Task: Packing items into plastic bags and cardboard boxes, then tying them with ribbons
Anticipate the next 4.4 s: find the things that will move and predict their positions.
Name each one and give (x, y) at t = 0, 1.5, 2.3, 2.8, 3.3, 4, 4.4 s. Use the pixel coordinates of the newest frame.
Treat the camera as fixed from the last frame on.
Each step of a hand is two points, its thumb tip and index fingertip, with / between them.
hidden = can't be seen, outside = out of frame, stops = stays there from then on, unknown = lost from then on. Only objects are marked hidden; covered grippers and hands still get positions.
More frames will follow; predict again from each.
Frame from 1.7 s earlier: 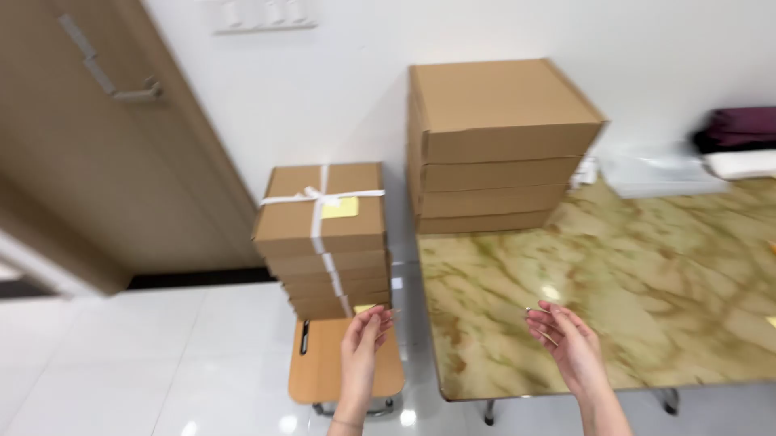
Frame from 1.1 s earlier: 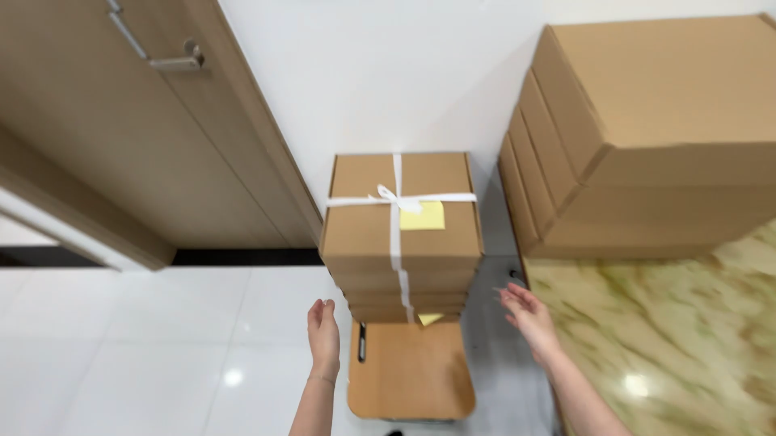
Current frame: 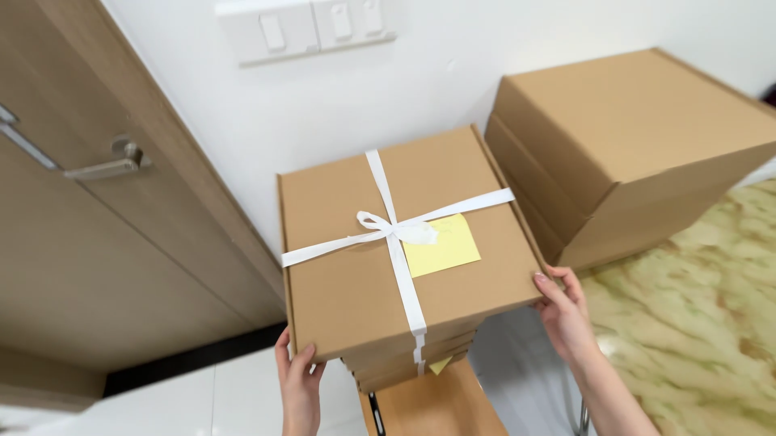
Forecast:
brown cardboard box: (406, 240) (712, 403) (643, 318) (668, 307) stops
white ribbon: (394, 230) (694, 370) (634, 311) (652, 305) (652, 305) (644, 302) (651, 304)
yellow sticky note with writing: (441, 246) outside (711, 319) (729, 308) stops
left hand: (310, 347)/(296, 327) (562, 391)/(548, 371) (574, 377)/(542, 363) (608, 356)/(590, 322) (639, 323)/(631, 315) (637, 287)/(632, 292) (631, 301)/(629, 300)
right hand: (540, 279)/(552, 277) outside (772, 334)/(756, 340) (690, 305)/(690, 296) (693, 301)/(698, 292) (646, 318)/(639, 305) (771, 393)/(735, 394)

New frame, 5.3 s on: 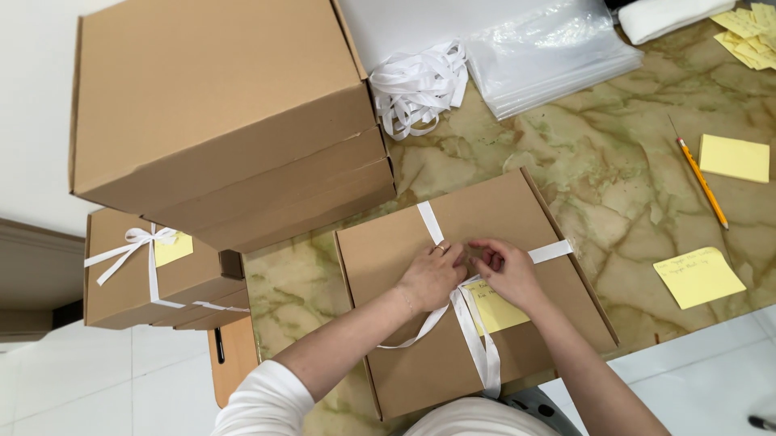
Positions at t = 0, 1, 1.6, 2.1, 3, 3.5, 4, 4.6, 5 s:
white ribbon: (461, 288) (432, 298) (420, 300) (421, 303) (425, 304) (428, 302) (455, 294) (442, 283) (426, 294)
left hand: (455, 286)/(456, 282) (426, 302)/(423, 297) (414, 299)/(407, 295) (417, 305)/(414, 301) (420, 304)/(415, 299) (420, 305)/(415, 300) (404, 314)/(397, 312) (411, 285)/(410, 287) (260, 235)/(272, 225)
right hand: (474, 263)/(471, 245) (476, 263)/(472, 244) (478, 261)/(474, 243) (426, 305)/(424, 301) (430, 303)/(429, 304) (438, 301)/(438, 300) (533, 264)/(533, 259) (473, 274)/(474, 270) (469, 290)/(464, 266)

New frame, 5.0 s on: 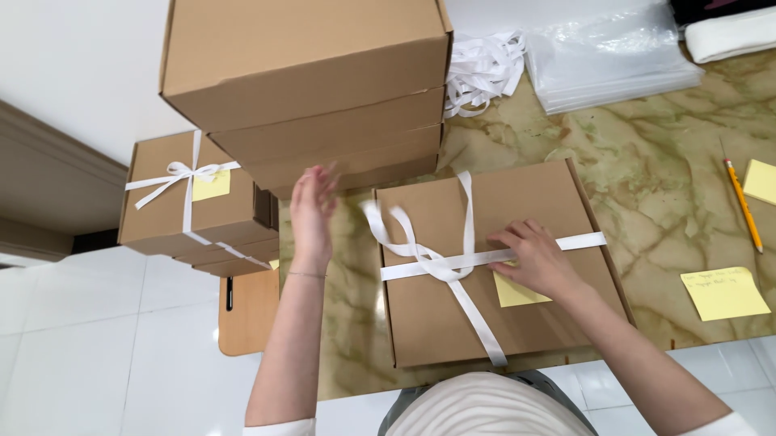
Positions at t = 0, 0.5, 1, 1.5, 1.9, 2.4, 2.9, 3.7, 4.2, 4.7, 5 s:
white ribbon: (451, 264) (476, 245) (476, 180) (589, 150) (586, 236) (485, 131) (549, 94) (628, 95) (678, 143) (571, 8) (502, 9)
left hand: (312, 170)/(322, 166) (471, 246)/(476, 254) (548, 226)/(525, 174) (478, 234)/(474, 264) outside/(676, 206) outside (353, 180)/(346, 152) (602, 8)/(687, 7) outside (531, 42)/(525, 71) (487, 34)/(501, 64)
right hand: (494, 266)/(493, 243) (494, 238)/(498, 244) (481, 103)/(472, 125) outside (593, 111)/(478, 125) (608, 230)/(584, 228) outside outside (670, 139)/(700, 90) outside outside

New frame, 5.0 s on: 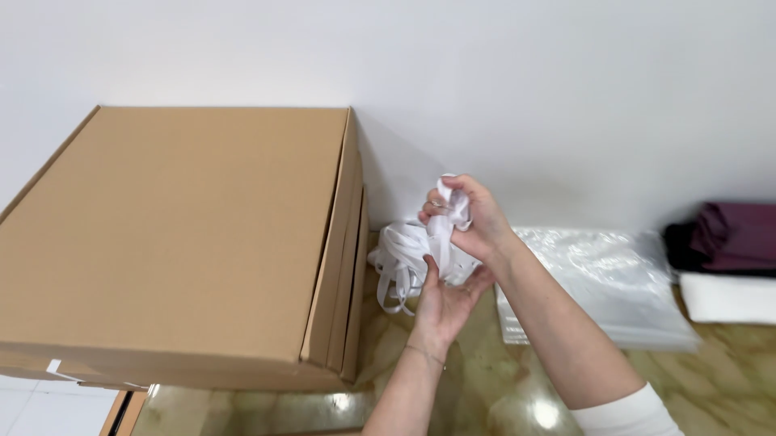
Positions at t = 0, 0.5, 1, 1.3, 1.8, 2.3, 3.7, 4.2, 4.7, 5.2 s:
left hand: (427, 244)/(451, 263) (423, 244)/(388, 231) outside/(382, 420) outside outside outside outside outside outside outside
right hand: (442, 179)/(448, 193) (474, 237)/(493, 222) outside outside outside outside outside outside outside outside

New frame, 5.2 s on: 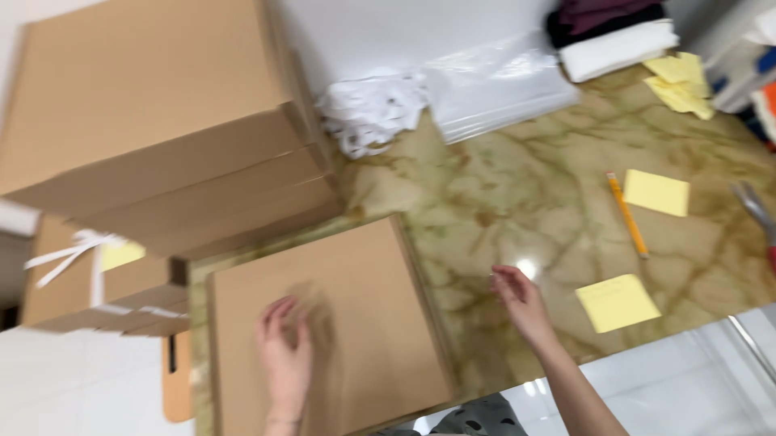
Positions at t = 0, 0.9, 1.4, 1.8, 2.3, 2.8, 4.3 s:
brown cardboard box: (327, 333) (329, 341) (348, 353) (311, 283) (356, 213) stops
clear plastic zip bag: hidden hidden hidden (347, 345) (347, 345) (323, 352) (480, 178)
folded beige cloth: hidden hidden hidden (334, 372) (334, 372) (316, 388) (471, 148)
left hand: (300, 319)/(295, 301) outside/(241, 418) outside outside/(8, 191) (276, 330)/(245, 312) (261, 337)/(278, 331) (416, 173)/(402, 179)
right hand: (497, 277)/(493, 271) (441, 339)/(442, 331) (471, 341)/(463, 344) (444, 315)/(451, 297) (421, 327)/(415, 309) (377, 313)/(380, 313) (539, 148)/(544, 143)

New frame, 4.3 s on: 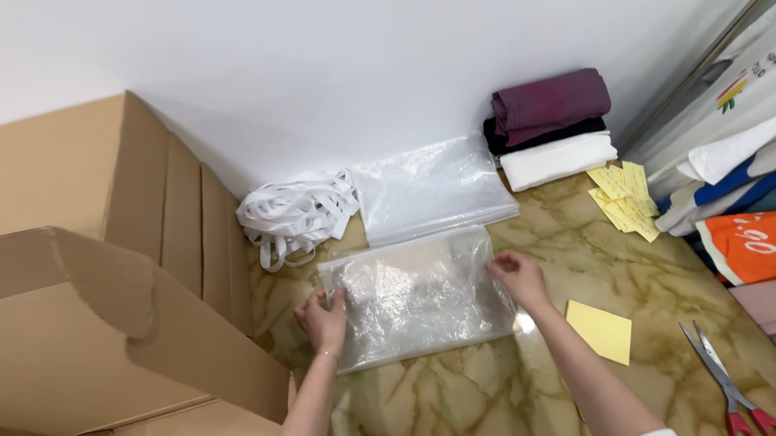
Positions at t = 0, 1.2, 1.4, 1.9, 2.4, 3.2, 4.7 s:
clear plastic zip bag: (418, 299) (427, 375) (433, 377) (425, 370) (445, 371) (441, 366) (473, 377)
folded beige cloth: (406, 266) (399, 273) (399, 273) (399, 273) (399, 273) (399, 273) (429, 321)
left hand: (343, 294)/(330, 297) outside outside outside outside outside (400, 285)/(388, 273)
right hand: (484, 266)/(491, 258) outside outside outside outside outside (428, 303)/(439, 317)

